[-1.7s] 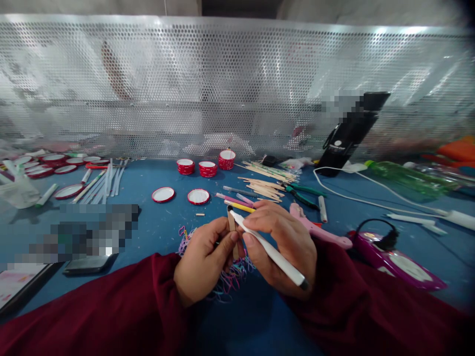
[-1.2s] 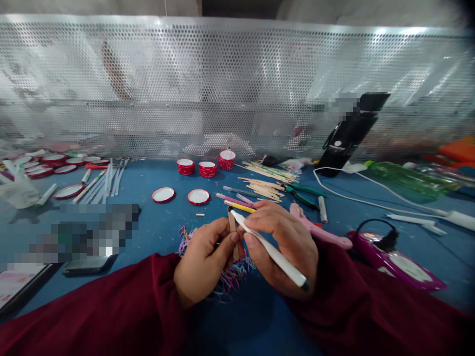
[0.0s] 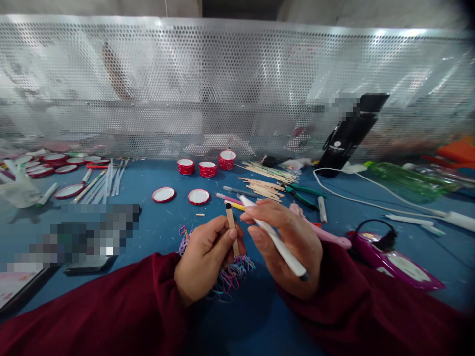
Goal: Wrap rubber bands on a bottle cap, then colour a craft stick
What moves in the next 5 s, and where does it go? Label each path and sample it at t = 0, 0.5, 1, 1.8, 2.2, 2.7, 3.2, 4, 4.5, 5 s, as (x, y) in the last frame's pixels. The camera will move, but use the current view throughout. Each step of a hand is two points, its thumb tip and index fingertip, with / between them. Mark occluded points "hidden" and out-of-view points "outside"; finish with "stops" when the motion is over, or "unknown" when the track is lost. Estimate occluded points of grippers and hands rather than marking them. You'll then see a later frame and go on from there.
wooden craft stick with black tip: (232, 229) (230, 221) (224, 210) (235, 209) (233, 213) (232, 210) (232, 215) (228, 219) (227, 222) (224, 225)
white marker: (273, 237) (268, 232) (258, 210) (263, 213) (263, 213) (259, 215) (260, 220) (255, 224) (254, 226) (251, 227)
left hand: (240, 227)/(241, 244) (240, 218)/(238, 233) (233, 211)/(227, 229) (232, 212)/(227, 231) (228, 209)/(226, 228) (230, 210)/(228, 232) (138, 216)/(153, 205) (17, 232)/(49, 228) (16, 231)/(47, 227) outside/(24, 235)
right hand: (253, 226)/(247, 215) (232, 229)/(245, 215) (225, 223)/(239, 202) (228, 217)/(245, 200) (229, 215)/(245, 199) (227, 216)/(242, 199) (227, 218)/(241, 202) (224, 222)/(235, 206) (223, 224)/(234, 208) (220, 228)/(230, 209)

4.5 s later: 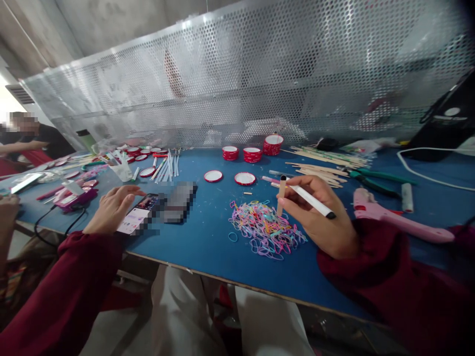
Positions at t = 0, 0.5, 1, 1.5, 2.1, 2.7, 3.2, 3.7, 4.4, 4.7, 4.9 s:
wooden craft stick with black tip: (281, 197) (278, 200) (278, 200) (279, 199) (279, 199) (280, 198) (280, 198) (280, 198) (287, 191) (286, 188) (280, 187)
white marker: (312, 201) (308, 202) (307, 202) (309, 202) (309, 202) (311, 203) (311, 203) (312, 202) (317, 196) (317, 195) (312, 190)
left hand: (132, 193)/(142, 195) (122, 201)/(134, 197) (121, 213)/(136, 211) (125, 206)/(139, 199) (122, 213)/(138, 208) (126, 203)/(140, 202) (110, 218)/(129, 211) (108, 217)/(128, 205) (284, 207)/(288, 197) (286, 202)/(290, 195) (283, 199)/(286, 186)
right hand: (278, 198)/(289, 185) (274, 201)/(284, 187) (274, 201)/(284, 187) (275, 200)/(285, 187) (274, 198)/(284, 186) (274, 200)/(285, 187) (276, 200)/(286, 188) (276, 199)/(286, 186) (282, 194)/(295, 180) stops

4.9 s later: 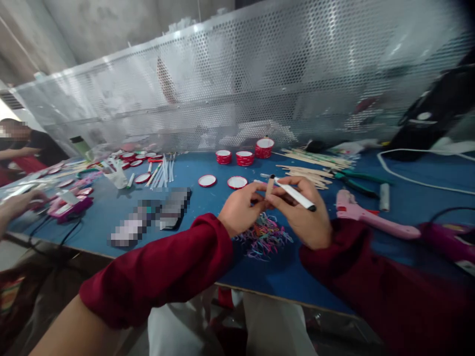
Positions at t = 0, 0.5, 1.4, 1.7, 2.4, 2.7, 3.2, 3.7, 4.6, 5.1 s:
wooden craft stick with black tip: (269, 192) (261, 196) (264, 203) (264, 205) (265, 207) (265, 206) (265, 204) (269, 209) (248, 195) (244, 198)
white marker: (296, 195) (287, 184) (289, 190) (289, 194) (284, 195) (285, 195) (289, 194) (289, 189) (281, 194) (288, 188)
black marker cap: hidden hidden hidden hidden hidden hidden hidden hidden (269, 197) (264, 186)
left hand: (272, 203)/(275, 191) (272, 202)/(267, 199) (277, 204)/(267, 211) (278, 211)/(267, 215) (273, 213)/(265, 217) (279, 210)/(270, 214) (281, 210)/(272, 213) (279, 214)/(274, 217) (257, 196)/(258, 194) (267, 195)/(263, 200)
right hand: (268, 195)/(282, 183) (276, 180)/(270, 180) (273, 200)/(279, 197) (269, 205)/(276, 201) (268, 204)/(272, 200) (269, 203)/(274, 200) (273, 201)/(276, 197) (275, 198)/(279, 189) (274, 203)/(270, 195) (269, 203)/(273, 194)

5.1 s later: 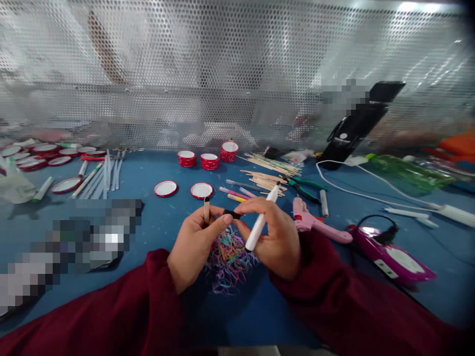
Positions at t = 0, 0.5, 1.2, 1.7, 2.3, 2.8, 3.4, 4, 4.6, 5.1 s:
wooden craft stick with black tip: (207, 216) (199, 207) (205, 208) (202, 209) (199, 207) (209, 215) (199, 206) (200, 214) (223, 226) (210, 210)
white marker: (262, 218) (280, 251) (268, 238) (268, 235) (243, 208) stops
black marker cap: (232, 214) (218, 207) (224, 212) (222, 209) (226, 204) stops
yellow marker: (248, 199) (248, 199) (248, 199) (248, 199) (248, 199) (252, 200) (246, 192) (251, 196) (241, 234) (290, 207)
clear marker cap: (231, 194) (231, 194) (231, 194) (231, 194) (231, 194) (234, 195) (215, 201) (222, 197) (226, 234) (230, 219)
left hand: (233, 213)/(228, 216) (218, 203)/(209, 218) (225, 205)/(219, 218) (224, 206)/(218, 219) (218, 206)/(217, 207) (226, 214)/(228, 220) (219, 201)/(216, 199) (225, 210)/(224, 201) (244, 226)/(235, 249) (226, 203)/(223, 231)
right hand: (235, 220)/(239, 212) (255, 235)/(250, 224) (245, 230)/(247, 228) (245, 229)/(245, 227) (250, 208)/(242, 203) (262, 207)/(259, 208) (256, 199)/(252, 199) (280, 187)/(278, 189) (249, 213)/(240, 224) (286, 179)/(275, 174)

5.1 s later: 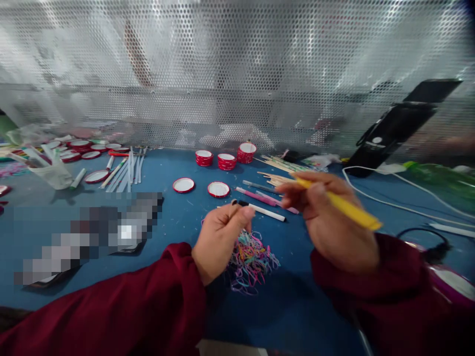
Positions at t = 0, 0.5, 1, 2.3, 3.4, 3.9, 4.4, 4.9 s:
wooden craft stick with black tip: (235, 207) (233, 209) (237, 212) (311, 302) (255, 239) (261, 246) (269, 244) (269, 252)
yellow marker: (338, 203) (301, 213) (295, 204) (169, 191) (334, 259) (330, 263) (341, 264) (340, 277)
clear marker cap: (257, 215) (258, 206) hidden hidden hidden (247, 217) stops
left hand: (252, 201)/(247, 229) (259, 206)/(254, 216) (253, 218)/(254, 221) (315, 331)/outside (268, 229)/(276, 247) (272, 236)/(275, 259) (281, 236)/(281, 264) (282, 247)/(281, 277)
right hand: (319, 180)/(307, 174) (263, 208)/(271, 197) (269, 192)/(270, 188) (168, 190)/(160, 189) (290, 230)/(291, 223) (281, 237)/(298, 238) (293, 235)/(307, 241) (285, 244)/(303, 252)

